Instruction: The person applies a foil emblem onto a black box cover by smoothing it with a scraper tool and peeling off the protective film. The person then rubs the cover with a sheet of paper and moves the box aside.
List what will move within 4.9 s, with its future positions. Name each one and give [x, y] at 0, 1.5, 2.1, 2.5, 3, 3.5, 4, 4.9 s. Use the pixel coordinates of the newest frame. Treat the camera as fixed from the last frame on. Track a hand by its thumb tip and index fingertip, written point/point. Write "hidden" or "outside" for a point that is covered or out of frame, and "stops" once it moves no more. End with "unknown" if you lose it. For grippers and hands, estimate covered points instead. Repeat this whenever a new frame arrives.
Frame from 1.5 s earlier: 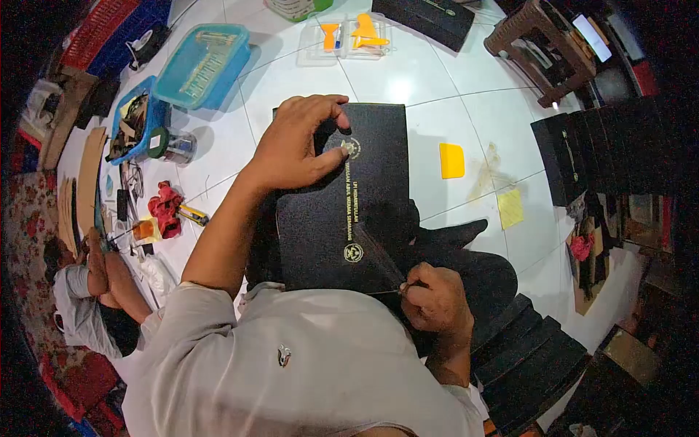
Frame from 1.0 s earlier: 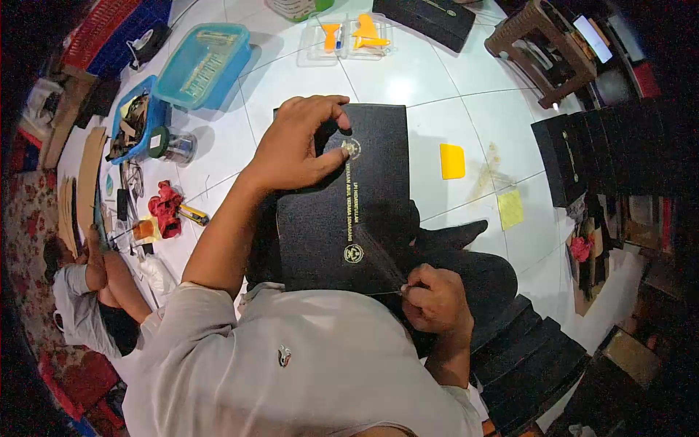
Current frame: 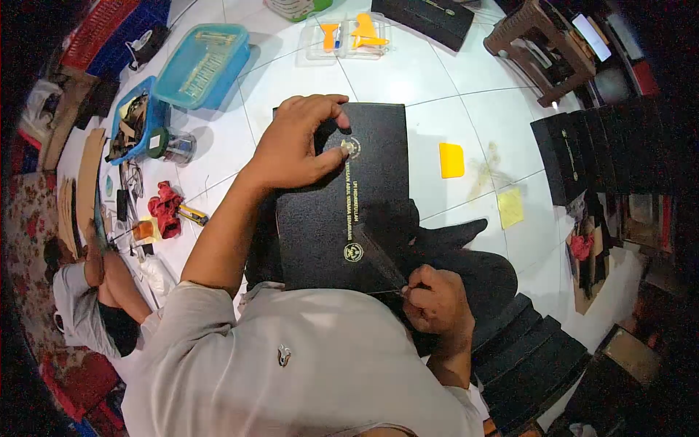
right hand: [404, 297]/[418, 303] [406, 301]/[421, 307] [408, 303]/[422, 308] [408, 305]/[423, 309] [410, 305]/[424, 312] [409, 308]/[426, 314] stops

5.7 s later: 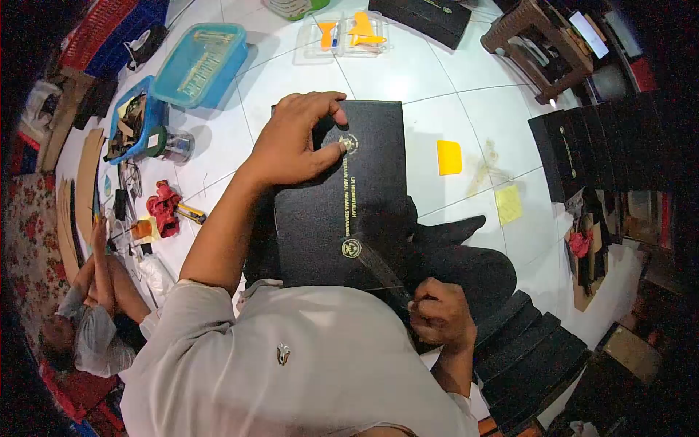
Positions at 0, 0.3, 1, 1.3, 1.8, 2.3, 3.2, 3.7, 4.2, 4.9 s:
clear protective film: [384, 271] [384, 272] [377, 267] [371, 260] [366, 249] [363, 246] [366, 249] stops
right hand: [410, 310]/[428, 316] [412, 314]/[428, 319] [411, 310]/[415, 312] [388, 287]/[382, 276] [376, 269]/[374, 263] [376, 261]/[373, 252] [375, 277]/[381, 256] [378, 270]/[379, 256] [374, 277]/[377, 267] [376, 281]/[376, 272]

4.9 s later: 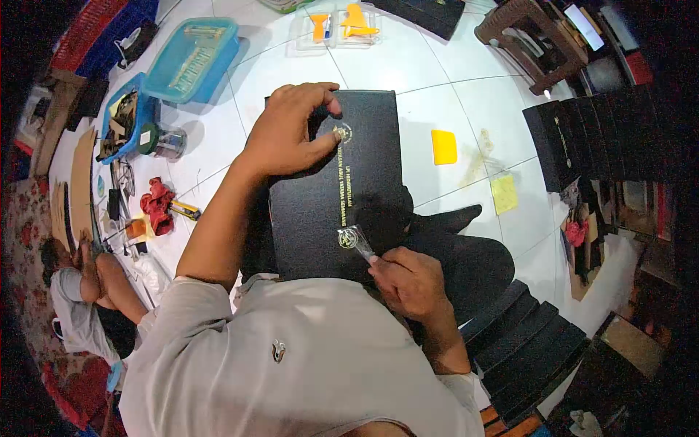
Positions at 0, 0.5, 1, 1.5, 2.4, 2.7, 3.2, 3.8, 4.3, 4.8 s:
black box cover with gold emblem: [336, 185] [336, 184] [336, 184] [336, 184] [336, 184] [335, 184] [335, 184] [334, 183] [313, 175] [312, 175]
clear protective film: [362, 244] [361, 246] [361, 248] [362, 249] [362, 251] [361, 251] [362, 253] [364, 251] [347, 220] [347, 198]
orange plastic scraper with rounded handle: hidden hidden hidden hidden hidden hidden hidden hidden [387, 259] [374, 245]
left hand: [332, 135]/[329, 109] [332, 135]/[330, 109] [334, 133]/[331, 107] [334, 135]/[329, 110] [332, 134]/[330, 108] [332, 134]/[330, 108] [332, 134]/[329, 109] [332, 134]/[327, 107] [302, 131]/[291, 98] [331, 218]/[335, 185]
right hand: [374, 272]/[374, 263] [374, 277]/[372, 267] [373, 277]/[371, 268] [374, 278]/[372, 269] [373, 280]/[372, 270] [374, 280]/[373, 271] [374, 281]/[374, 274] [375, 278]/[378, 268] [350, 233]/[350, 207] [336, 208]/[345, 197]

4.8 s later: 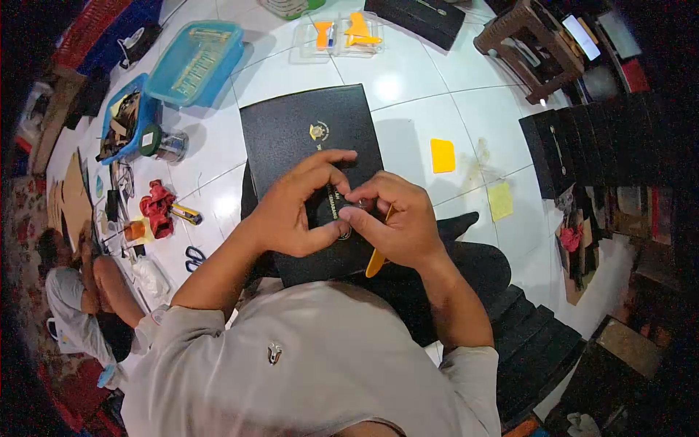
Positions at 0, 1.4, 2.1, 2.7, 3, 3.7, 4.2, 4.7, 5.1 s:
orange plastic scraper with rounded handle: [380, 249] [358, 248] [355, 245] [355, 253] [349, 249] [357, 242] [354, 255] [350, 257] [360, 266]
left hand: [338, 223]/[343, 191] [342, 204]/[338, 205] [340, 200]/[340, 205] [334, 194]/[342, 201] [333, 196]/[341, 201] [335, 196]/[341, 202] [334, 197]/[340, 203] [335, 197]/[342, 203] [320, 203]/[336, 205]
right hand: [344, 213]/[353, 203] [362, 273]/[358, 262] [358, 272]/[354, 261] [360, 279]/[353, 267] [357, 278]/[350, 265] [365, 270]/[356, 258] [363, 281]/[354, 269] [360, 285]/[347, 270] [373, 282]/[360, 274]

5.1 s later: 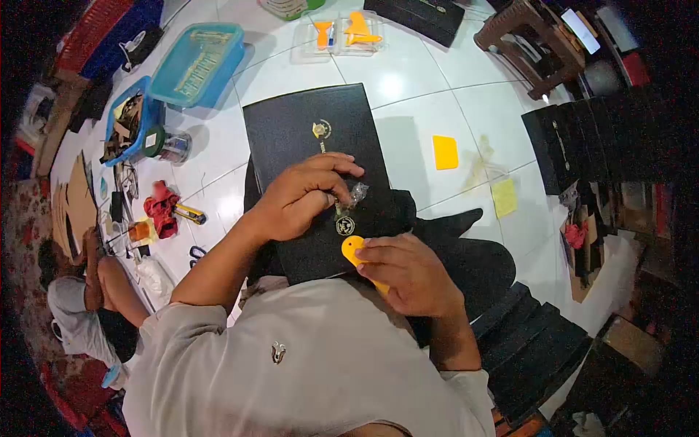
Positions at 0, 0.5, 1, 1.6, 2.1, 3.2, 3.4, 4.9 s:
clear protective film: [355, 196] [359, 213] [362, 212] [353, 248] [354, 249] stops
left hand: [322, 199]/[339, 201] [323, 210]/[347, 208] [322, 211]/[350, 209] [322, 198]/[352, 171] [324, 196]/[351, 170] [324, 199]/[348, 181] stops
right hand: [377, 279]/[364, 270] [362, 223]/[367, 209] [360, 225]/[369, 207] [363, 274]/[359, 267] [362, 284]/[359, 272] [365, 287]/[366, 274] [369, 287]/[367, 277] [371, 289]/[368, 279]

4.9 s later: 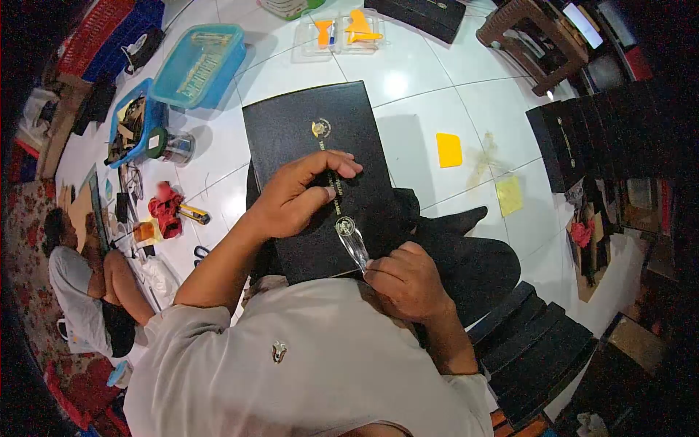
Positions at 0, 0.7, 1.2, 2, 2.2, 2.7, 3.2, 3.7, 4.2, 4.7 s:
orange plastic scraper with rounded handle: hidden hidden hidden [398, 234] [356, 231] [366, 231] [364, 226] [368, 219] [371, 218] [362, 220]
left hand: [323, 198]/[346, 177] [344, 253]/[352, 223] [341, 254]/[353, 229] [345, 255]/[352, 238] [342, 254]/[351, 240] [343, 257]/[358, 239] [341, 253]/[353, 233] [342, 250]/[355, 231] [344, 253]/[358, 232] [343, 253]/[361, 229]
right hand: [372, 289]/[368, 279] [365, 281]/[364, 274] [431, 289]/[440, 283] [367, 258]/[417, 253] [318, 263]/[365, 245] [567, 305]/[576, 191] [426, 108]/[446, 94] [534, 124]/[501, 70] [397, 191]/[388, 145] [360, 226]/[365, 211]

